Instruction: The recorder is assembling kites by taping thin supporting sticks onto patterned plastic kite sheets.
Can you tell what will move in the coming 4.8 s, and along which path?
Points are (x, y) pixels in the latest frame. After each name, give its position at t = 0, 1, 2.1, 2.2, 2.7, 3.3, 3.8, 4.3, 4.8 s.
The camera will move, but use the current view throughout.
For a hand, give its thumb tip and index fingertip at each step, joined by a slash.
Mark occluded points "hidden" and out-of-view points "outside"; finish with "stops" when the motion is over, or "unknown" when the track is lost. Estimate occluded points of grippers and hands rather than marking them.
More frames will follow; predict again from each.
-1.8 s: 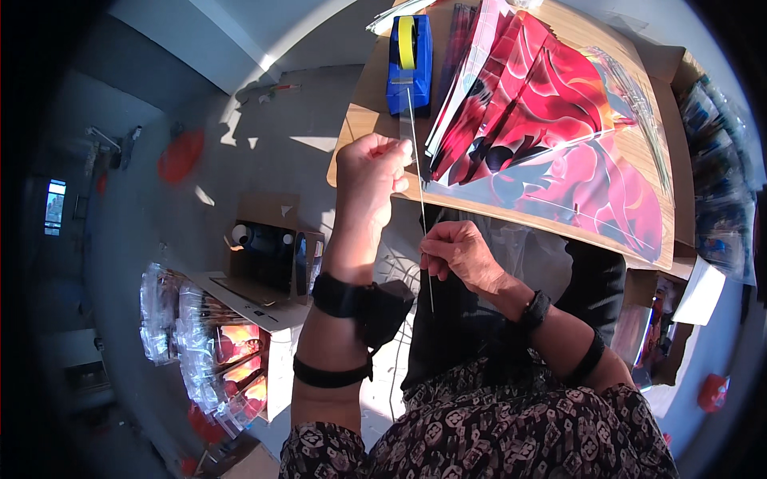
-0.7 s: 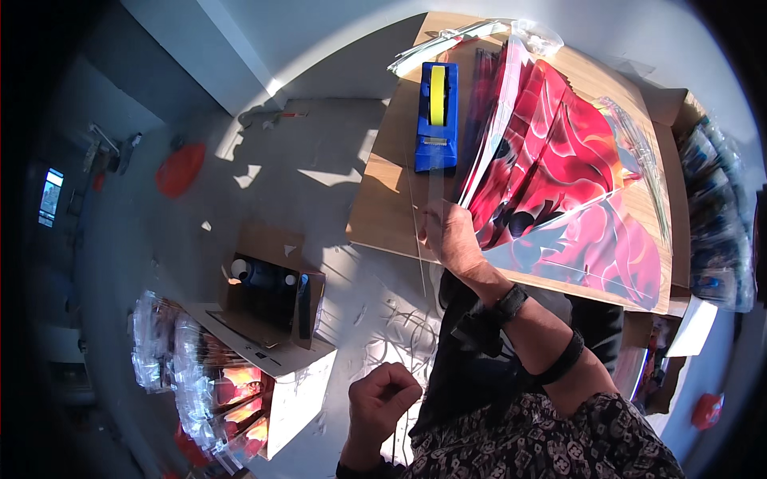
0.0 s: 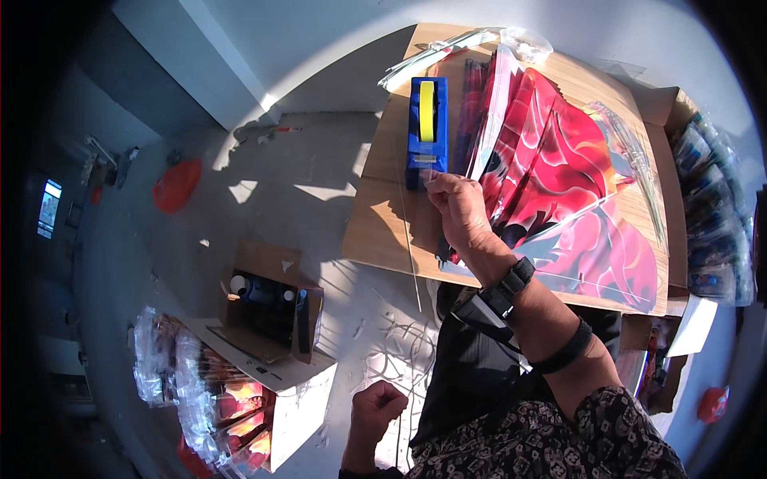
long clear tape strip: (417, 287) (490, 293) (593, 286) (592, 286) (587, 284) stops
left hand: (407, 401)/(403, 400) (404, 377)/(402, 375) (514, 270)/(512, 270) (516, 267)/(515, 269) (517, 264)/(520, 253) (512, 264)/(512, 257) stops
right hand: (431, 179)/(436, 184) (570, 214)/(579, 218) (642, 302)/(642, 306) stops

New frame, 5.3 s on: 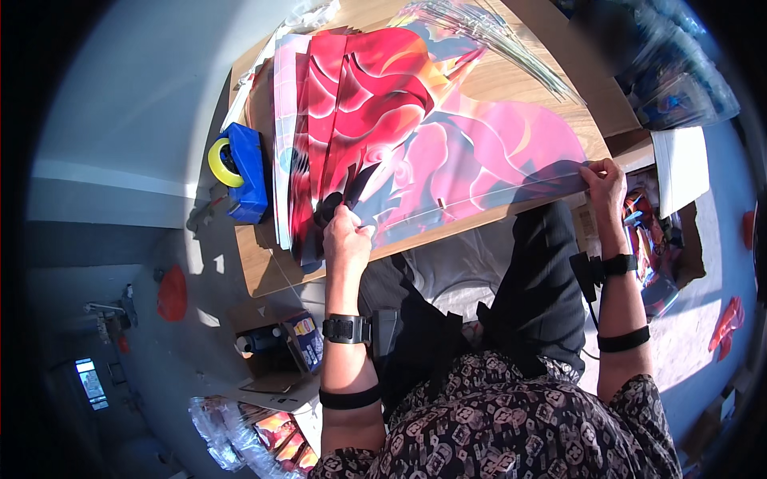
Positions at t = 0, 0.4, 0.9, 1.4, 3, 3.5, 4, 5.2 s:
short clear tape strip: hidden hidden hidden hidden (240, 206) (243, 216) (252, 221) (445, 207)
left hand: (368, 228)/(353, 222) (453, 248)/(430, 204) (339, 269)/(325, 254) (236, 194)/(236, 197) (236, 197)/(228, 191) (240, 217)/(231, 220) (256, 224)/(254, 232) (427, 198)/(424, 195)
right hand: (584, 170)/(591, 171) (515, 225)/(522, 174) (560, 204)/(568, 163) (502, 172)/(501, 150) unknown

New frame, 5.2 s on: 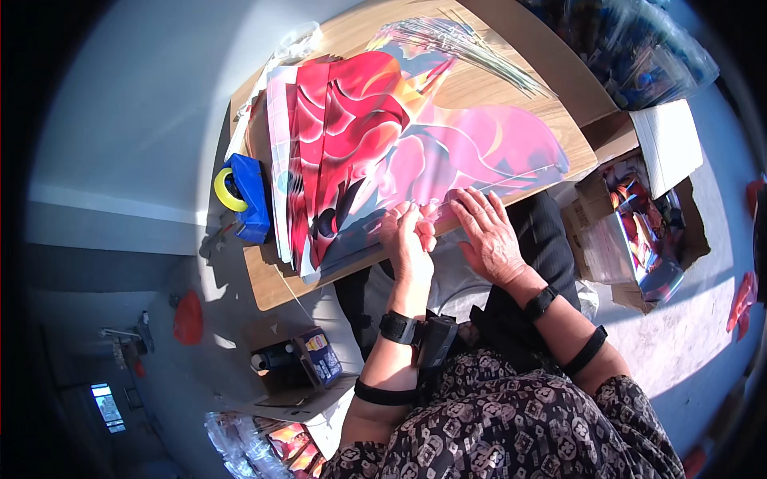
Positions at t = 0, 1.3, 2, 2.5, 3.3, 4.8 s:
red and pink patterned kite sheet: (449, 162) (449, 162) (449, 162) (449, 162) (444, 164) (353, 124)
short clear tape strip: (429, 212) (410, 215) (408, 219) hidden hidden hidden
left hand: (412, 205)/(409, 203) (388, 208)/(410, 218) (399, 212)/(394, 210) (439, 240)/(415, 203) (405, 252)/(378, 218) (327, 183)/(314, 180)
right hand: (466, 243)/(456, 201) (463, 236)/(436, 205) (451, 243)/(424, 217) (451, 243)/(434, 201) (540, 159)/(539, 145) (498, 77)/(501, 80)

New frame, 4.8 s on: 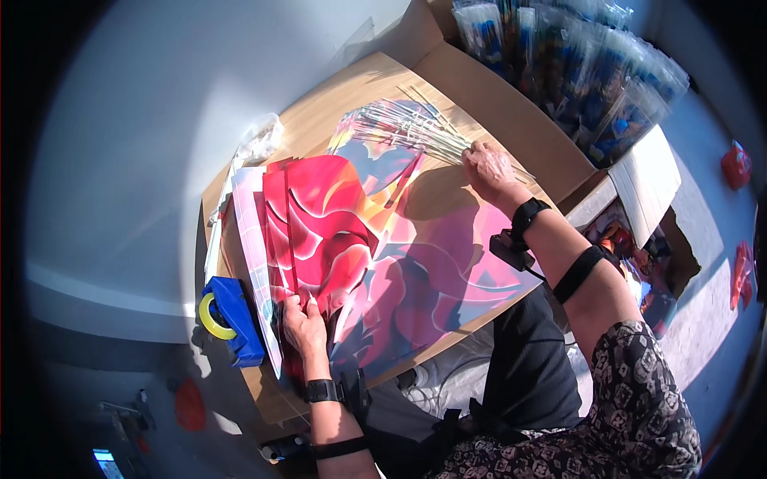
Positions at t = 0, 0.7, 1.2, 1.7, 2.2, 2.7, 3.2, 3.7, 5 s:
thin kite spar with connector: hidden (441, 150) (387, 286) (424, 327) (421, 331) (436, 320) (438, 316) (426, 324) (426, 326)
left hand: (311, 300)/(297, 297) (316, 303)/(303, 299) (408, 321)/(406, 323) (380, 363)/(383, 359) (389, 352)/(389, 347) (430, 362)/(400, 339) (432, 361)/(399, 336) (428, 361)/(398, 336) (424, 364)/(394, 339)
right hand: (468, 162)/(472, 164) (453, 177)/(457, 181) (417, 348)/(422, 347) (457, 310)/(452, 295) (444, 320)/(445, 316) (479, 299)/(480, 296) (482, 296)/(483, 293) (439, 320)/(439, 315) (424, 332)/(424, 322)

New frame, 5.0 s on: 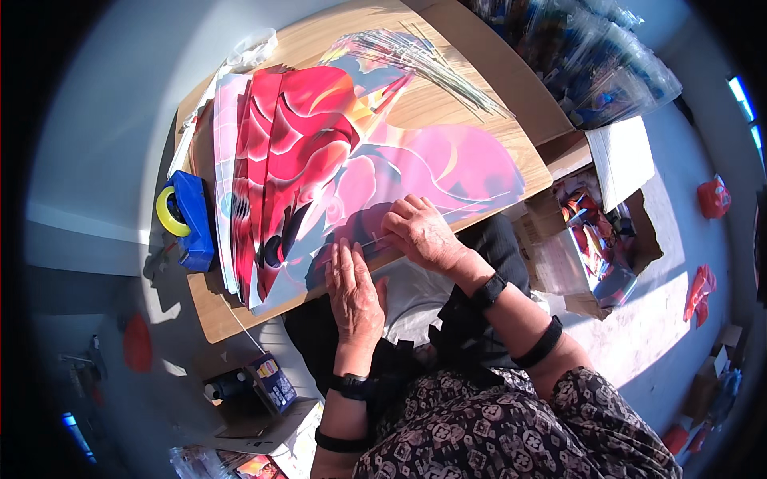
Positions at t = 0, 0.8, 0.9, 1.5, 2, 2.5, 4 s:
long thin pale stick: (244, 329) (244, 329) (244, 329) (230, 320) (244, 327) (243, 339) (247, 345)
long clear tape strip: hidden hidden hidden hidden hidden (235, 312) (240, 339)
right hand: (387, 242)/(389, 230) (385, 243)/(389, 229) (385, 243)/(389, 229) (402, 230)/(402, 221) (306, 324)/(307, 318) (265, 356)/(273, 362) (270, 356)/(281, 362)

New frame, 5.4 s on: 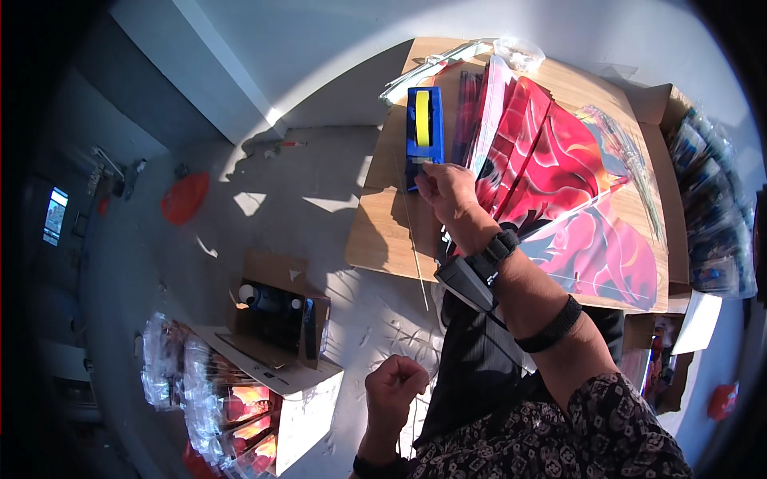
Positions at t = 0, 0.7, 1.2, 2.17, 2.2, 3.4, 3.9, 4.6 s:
long clear tape strip: (424, 275) (415, 277) (442, 279) (593, 294) (593, 292) (590, 284) stops
left hand: (424, 376)/(418, 377) (403, 384)/(399, 385) (403, 382)/(399, 380) (517, 289)/(515, 289) (519, 286)/(516, 286) (520, 264)/(523, 263) (507, 265)/(505, 253) (507, 268)/(501, 252)
right hand: (424, 158)/(425, 168) (419, 168)/(421, 172) (475, 174)/(481, 177) (644, 303)/(643, 304) (644, 302)/(642, 303) stops

